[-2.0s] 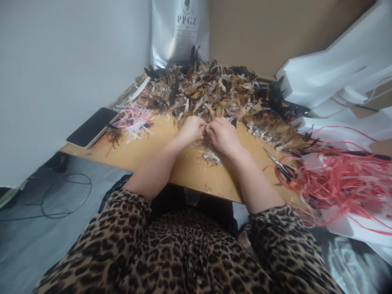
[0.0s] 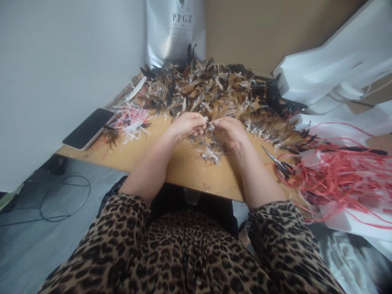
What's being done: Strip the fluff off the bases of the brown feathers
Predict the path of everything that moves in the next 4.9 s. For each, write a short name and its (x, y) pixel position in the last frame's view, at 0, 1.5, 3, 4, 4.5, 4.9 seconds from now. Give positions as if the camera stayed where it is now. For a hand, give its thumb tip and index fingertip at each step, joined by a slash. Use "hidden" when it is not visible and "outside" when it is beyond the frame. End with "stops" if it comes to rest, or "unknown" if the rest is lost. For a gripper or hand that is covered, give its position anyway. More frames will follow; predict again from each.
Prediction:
fan-shaped bunch of brown feathers: (214, 115) (214, 116) (210, 120) (209, 123) (211, 120) (211, 119)
left hand: (212, 119)/(206, 127) (211, 125)/(210, 125) (209, 129)/(209, 125) (207, 126)/(208, 125) (208, 124)/(205, 124) (211, 114)/(212, 127)

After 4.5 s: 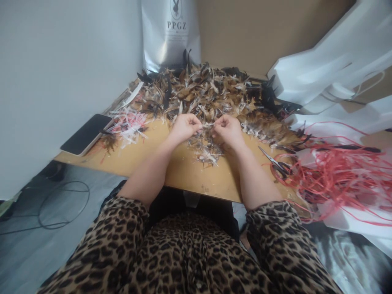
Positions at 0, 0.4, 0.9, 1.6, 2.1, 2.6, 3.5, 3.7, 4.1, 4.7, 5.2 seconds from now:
fan-shaped bunch of brown feathers: (206, 123) (206, 122) (207, 114) stops
left hand: (204, 127)/(200, 127) (205, 117)/(207, 129) (208, 128)/(204, 129) (209, 124)/(206, 127) (207, 126)/(204, 125) (205, 124)/(202, 124) (207, 123)/(204, 122) (207, 124)/(203, 122) (208, 124)/(203, 122) (209, 124)/(204, 123) (208, 127)/(206, 127)
right hand: (213, 128)/(215, 126) (211, 124)/(212, 125) (206, 124)/(210, 124) (209, 122)/(211, 124) (207, 122)/(211, 124) (208, 122)/(209, 124) (206, 119)/(209, 124) (206, 120)/(208, 124) (207, 119)/(210, 123) (209, 117)/(213, 123) (209, 117)/(211, 125)

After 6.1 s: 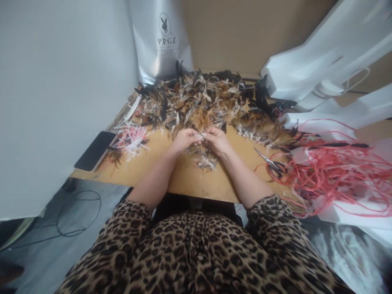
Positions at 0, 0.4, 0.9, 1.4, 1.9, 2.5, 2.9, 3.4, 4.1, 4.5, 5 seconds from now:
left hand: (204, 138)/(200, 137) (203, 135)/(200, 132) (202, 132)/(197, 131) (203, 134)/(198, 133) (200, 135)/(200, 133) (200, 132)/(197, 131) (202, 132)/(199, 131) (201, 132)/(202, 133) (199, 131)/(197, 134) (201, 134)/(199, 135) (199, 128)/(198, 130)
right hand: (201, 134)/(205, 135) (202, 132)/(205, 134) (204, 131)/(205, 131) (205, 129)/(206, 130) (202, 129)/(204, 133) (214, 121)/(214, 122) (201, 130)/(203, 132) stops

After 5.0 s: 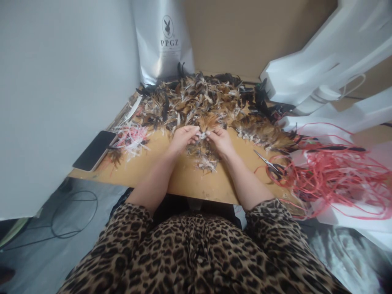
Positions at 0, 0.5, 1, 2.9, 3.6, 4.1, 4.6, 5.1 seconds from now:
fan-shaped bunch of brown feathers: (206, 126) (204, 126) (240, 117) (245, 126) hidden hidden hidden hidden
small bunch of pale brown feathers: hidden hidden hidden hidden (197, 121) (196, 128) (198, 129) (197, 120)
left hand: (200, 129)/(200, 131) (204, 133)/(199, 134) (200, 130)/(199, 130) (177, 118)/(176, 120) (187, 123)/(187, 124) (190, 123)/(190, 127) (196, 133)/(198, 132) (197, 129)/(196, 129)
right hand: (205, 131)/(206, 136) (203, 133)/(206, 137) (239, 124)/(243, 129) unknown

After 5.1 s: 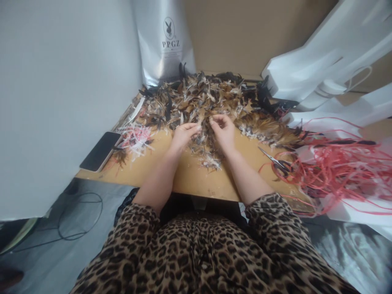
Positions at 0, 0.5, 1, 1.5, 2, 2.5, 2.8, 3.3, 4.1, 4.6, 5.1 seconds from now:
small bunch of pale brown feathers: (201, 118) (203, 123) (190, 117) (191, 118) (200, 125) (200, 126) (200, 127) (201, 126) (201, 127) (188, 118) (186, 117)
left hand: (201, 127)/(200, 127) (204, 132)/(203, 131) (195, 124)/(193, 125) (196, 126)/(193, 125) (202, 133)/(201, 131) (201, 134)/(200, 132) (201, 133)/(201, 133) (202, 134)/(201, 134) (203, 136)/(202, 136) (192, 122)/(190, 125) (191, 122)/(189, 123)
right hand: (211, 121)/(212, 119) (202, 125)/(204, 128) (205, 137)/(202, 137) (208, 135)/(206, 135) (202, 130)/(207, 132) (201, 131)/(206, 134) (201, 131)/(206, 133) (200, 131)/(205, 134) (200, 131)/(205, 134) (195, 147)/(195, 149) (197, 144)/(198, 146)

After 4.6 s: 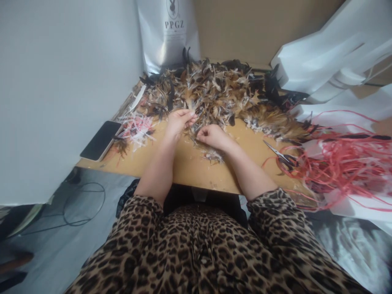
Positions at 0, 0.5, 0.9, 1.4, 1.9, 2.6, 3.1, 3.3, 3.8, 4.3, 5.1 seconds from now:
small bunch of pale brown feathers: (192, 107) (190, 106) (190, 106) (192, 107) (193, 108) (199, 114) (202, 116) (202, 116) (204, 115) (205, 116) (185, 103)
left hand: (196, 112)/(194, 114) (195, 111)/(193, 113) (194, 111)/(192, 113) (196, 113)/(195, 114) (197, 114)/(195, 115) (202, 121)/(200, 122) (204, 126)/(203, 125) (203, 124)/(203, 124) (205, 124)/(206, 123) (206, 124)/(206, 125) (190, 109)/(188, 110)
right hand: (199, 138)/(198, 140) (201, 135)/(201, 137) (210, 127)/(211, 128) (213, 136)/(213, 136) (210, 138)/(208, 137) (214, 122)/(217, 122) (217, 115)/(221, 116) (217, 114)/(220, 115) (208, 121)/(210, 122) (206, 119)/(211, 123) (201, 132)/(200, 133)

